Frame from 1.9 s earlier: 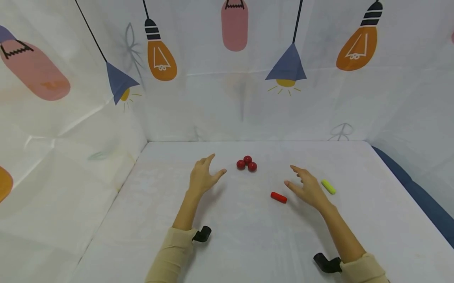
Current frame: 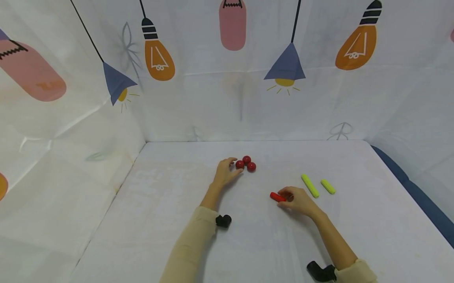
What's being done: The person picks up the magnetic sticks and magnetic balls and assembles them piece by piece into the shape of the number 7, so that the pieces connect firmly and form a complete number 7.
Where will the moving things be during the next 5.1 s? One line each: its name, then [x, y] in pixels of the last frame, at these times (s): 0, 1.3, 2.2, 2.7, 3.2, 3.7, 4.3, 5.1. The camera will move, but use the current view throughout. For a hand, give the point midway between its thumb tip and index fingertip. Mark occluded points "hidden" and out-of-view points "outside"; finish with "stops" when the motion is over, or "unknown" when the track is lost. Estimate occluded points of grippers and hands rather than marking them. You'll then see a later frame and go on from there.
red magnetic ball: [240, 165] [237, 166] [234, 174] stops
red magnetic stick: [278, 197] [279, 196] [277, 186] [273, 182] [266, 180] [262, 177] [257, 176] [253, 176]
left hand: [240, 165] [240, 167] [236, 175] stops
right hand: [280, 202] [282, 199] [281, 189] [275, 185] [269, 182] [264, 180] [259, 179] [254, 179]

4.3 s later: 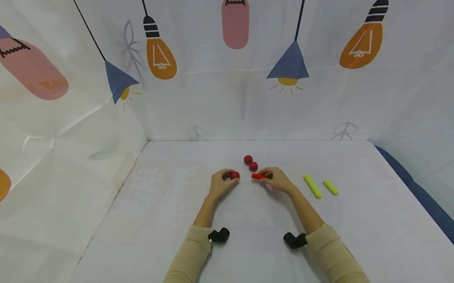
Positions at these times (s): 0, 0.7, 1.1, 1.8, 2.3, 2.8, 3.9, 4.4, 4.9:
red magnetic stick: [259, 176] [255, 176] [254, 175] [252, 175] [249, 175] stops
right hand: [261, 179] [256, 179] [256, 178] [253, 178] [251, 178] [248, 178] [258, 176] [263, 165] [257, 162]

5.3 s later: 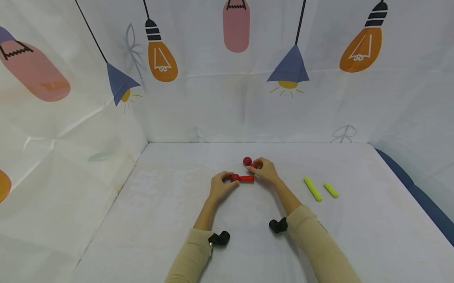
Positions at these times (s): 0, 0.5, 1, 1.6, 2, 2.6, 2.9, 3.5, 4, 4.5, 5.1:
red magnetic ball: [255, 166] [256, 166] [261, 168] [267, 174] [266, 176] [264, 178] [263, 179] [261, 179] stops
right hand: [252, 167] [254, 167] [260, 169] [267, 174] [266, 177] [265, 179] [263, 179] [262, 179] stops

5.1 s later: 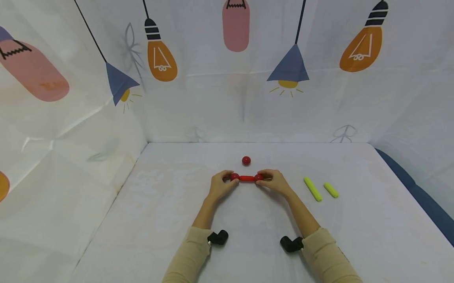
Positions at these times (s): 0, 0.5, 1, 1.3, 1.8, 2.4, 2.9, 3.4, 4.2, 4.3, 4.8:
long yellow-green magnetic stick: [313, 189] [313, 189] [313, 189] [313, 189] [312, 188] [312, 189] [306, 189] [294, 192] [282, 194] [281, 194] [276, 194]
right hand: [259, 179] [272, 177] [304, 180] [311, 186] [314, 190] [312, 189] [308, 186] [297, 190] [285, 193] [284, 193] [279, 193]

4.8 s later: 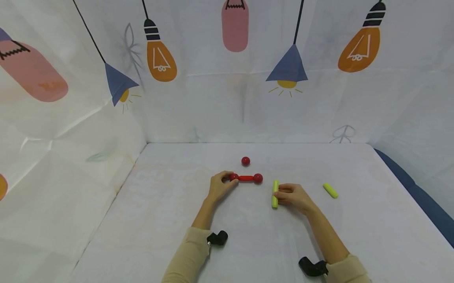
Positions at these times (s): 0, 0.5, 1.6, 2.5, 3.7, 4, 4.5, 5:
long yellow-green magnetic stick: [275, 194] [271, 195] [263, 195] [259, 193] stops
right hand: [278, 193] [273, 193] [264, 192] [260, 191] stops

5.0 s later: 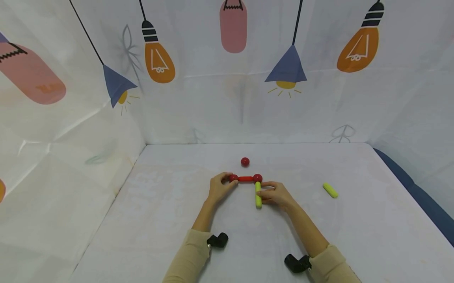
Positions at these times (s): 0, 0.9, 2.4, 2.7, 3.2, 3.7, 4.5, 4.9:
left hand: [236, 179] [236, 179] [234, 172] [236, 165] [242, 159] [246, 159] [239, 165] [238, 173]

